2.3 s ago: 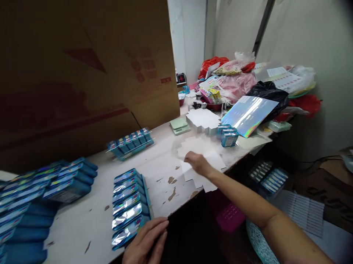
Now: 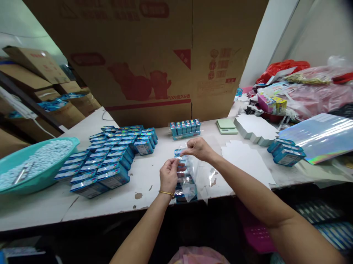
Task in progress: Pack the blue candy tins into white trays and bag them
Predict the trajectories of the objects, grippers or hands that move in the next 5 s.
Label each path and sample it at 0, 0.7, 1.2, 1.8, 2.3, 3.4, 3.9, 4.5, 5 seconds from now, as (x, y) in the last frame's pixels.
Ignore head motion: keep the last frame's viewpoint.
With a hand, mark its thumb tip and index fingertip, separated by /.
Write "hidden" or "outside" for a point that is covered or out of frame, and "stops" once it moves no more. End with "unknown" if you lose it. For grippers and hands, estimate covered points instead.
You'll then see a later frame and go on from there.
tray of blue candy tins: (185, 176) (185, 176) (185, 176) (185, 176) (185, 176) (185, 176) (181, 174) (176, 190) (175, 193)
clear plastic bag: (196, 175) (190, 174) (184, 165) (174, 150) (183, 166) (178, 133) (177, 150) (174, 159) (174, 153)
left hand: (179, 160)/(179, 161) (164, 157)/(169, 153) (141, 157)/(140, 157) (119, 154)/(118, 156) (162, 158)/(163, 154) (166, 146)/(169, 148) (168, 156)/(172, 159) (164, 173)/(164, 166) (166, 162)/(166, 165)
right hand: (181, 153)/(195, 152) (187, 160)/(187, 152) (193, 173)/(191, 172) (215, 153)/(212, 150) (180, 155)/(177, 146) (188, 142)/(190, 144) (187, 157)/(186, 158) (188, 169)/(186, 167) (187, 160)/(188, 166)

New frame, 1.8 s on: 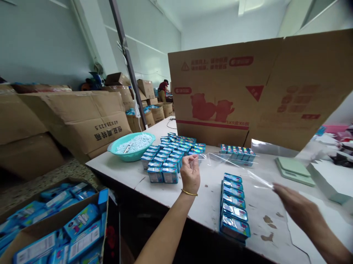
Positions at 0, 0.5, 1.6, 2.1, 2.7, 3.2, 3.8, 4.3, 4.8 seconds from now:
tray of blue candy tins: (234, 206) (234, 206) (234, 206) (229, 199) (222, 215) (225, 217) (222, 222) (220, 227) (219, 220)
clear plastic bag: (234, 172) (245, 192) (231, 157) (225, 173) (221, 182) (224, 176) (224, 182) (224, 198) (220, 216)
left hand: (197, 159)/(195, 160) (226, 175)/(228, 172) (218, 165)/(219, 167) (217, 175)/(219, 179) (211, 190)/(212, 183) (217, 180)/(215, 183) (213, 193)/(211, 194) (206, 213)/(205, 219) unknown
right hand: (282, 197)/(276, 190) (242, 180)/(239, 170) (243, 170)/(243, 172) (237, 184)/(234, 185) (237, 199)/(233, 195) (239, 188)/(239, 195) (239, 205)/(237, 210) (240, 232)/(240, 238) (238, 257)/outside

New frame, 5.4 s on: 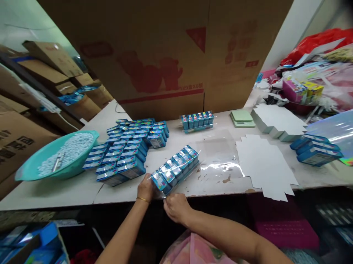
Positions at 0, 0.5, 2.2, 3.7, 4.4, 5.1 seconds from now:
tray of blue candy tins: (175, 169) (174, 166) (197, 109) stops
clear plastic bag: (176, 170) (175, 166) (197, 110) stops
white foldable cardboard tray: (265, 165) (265, 165) (265, 165) (276, 167) (189, 176) (191, 176)
left hand: (153, 180)/(154, 181) (152, 178)/(152, 172) (175, 103)/(171, 104) (209, 202)/(209, 191) (174, 202)/(173, 189) (180, 192)/(182, 197)
right hand: (165, 202)/(168, 206) (155, 197)/(158, 203) (221, 100)/(221, 101) (305, 195)/(300, 196) (192, 203)/(190, 203) (205, 211)/(197, 197)

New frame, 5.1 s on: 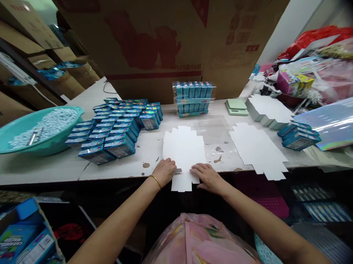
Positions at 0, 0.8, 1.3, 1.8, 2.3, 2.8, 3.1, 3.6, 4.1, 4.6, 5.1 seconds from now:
white foldable cardboard tray: (184, 153) (180, 149) (179, 145) (179, 143) (177, 145) (183, 154) (186, 156) (183, 168) (179, 172) (177, 176) (176, 179)
left hand: (172, 169)/(174, 174) (185, 167)/(183, 170) (184, 165)/(184, 169) (180, 163)/(183, 163) (183, 171)/(185, 170) (171, 143)/(168, 142) (177, 135)/(175, 133) (168, 154)/(166, 149) (166, 154)/(171, 149) (165, 153)/(167, 150) (165, 153)/(170, 152)
right hand: (196, 187)/(189, 174) (189, 175)/(189, 170) (193, 166)/(188, 165) (193, 166)/(187, 157) (193, 167)/(186, 156) (189, 135)/(190, 129) (194, 138)/(198, 129) (191, 144)/(188, 137) (186, 146)/(181, 145) (180, 149)/(177, 151) (179, 151)/(175, 150)

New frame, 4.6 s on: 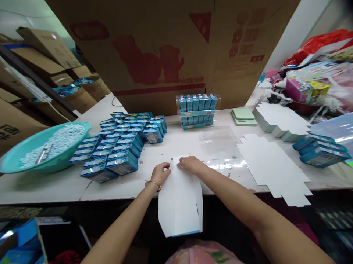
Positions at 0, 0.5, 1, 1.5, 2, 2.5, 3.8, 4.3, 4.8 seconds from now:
white foldable cardboard tray: (181, 198) (180, 201) (182, 199) (184, 197) (188, 200) (186, 201) (183, 201) (182, 203) (177, 205)
left hand: (169, 169)/(171, 166) (169, 170)/(174, 168) (178, 167)/(178, 170) (178, 168)/(178, 168) (177, 167)/(177, 169) (178, 169)/(175, 166) (176, 168)/(172, 167) (172, 157)/(174, 166) (176, 175)/(175, 167)
right hand: (185, 166)/(182, 168) (184, 168)/(179, 166) (187, 165)/(183, 165) (185, 166)/(187, 150) (185, 167)/(186, 158) stops

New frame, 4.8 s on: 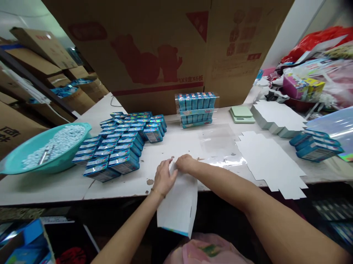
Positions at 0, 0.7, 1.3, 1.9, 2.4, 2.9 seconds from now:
white foldable cardboard tray: (179, 201) (178, 167) (178, 172) (179, 178) (183, 176) (179, 176)
left hand: (176, 173)/(176, 164) (177, 182)/(176, 173) (171, 168)/(167, 163) (167, 172)/(168, 169) (175, 177)/(170, 171) (168, 164)/(161, 158)
right hand: (184, 167)/(181, 165) (187, 180)/(187, 175) (184, 169)/(183, 159) (189, 166)/(187, 163) (197, 153)/(198, 145) (171, 152)/(178, 138)

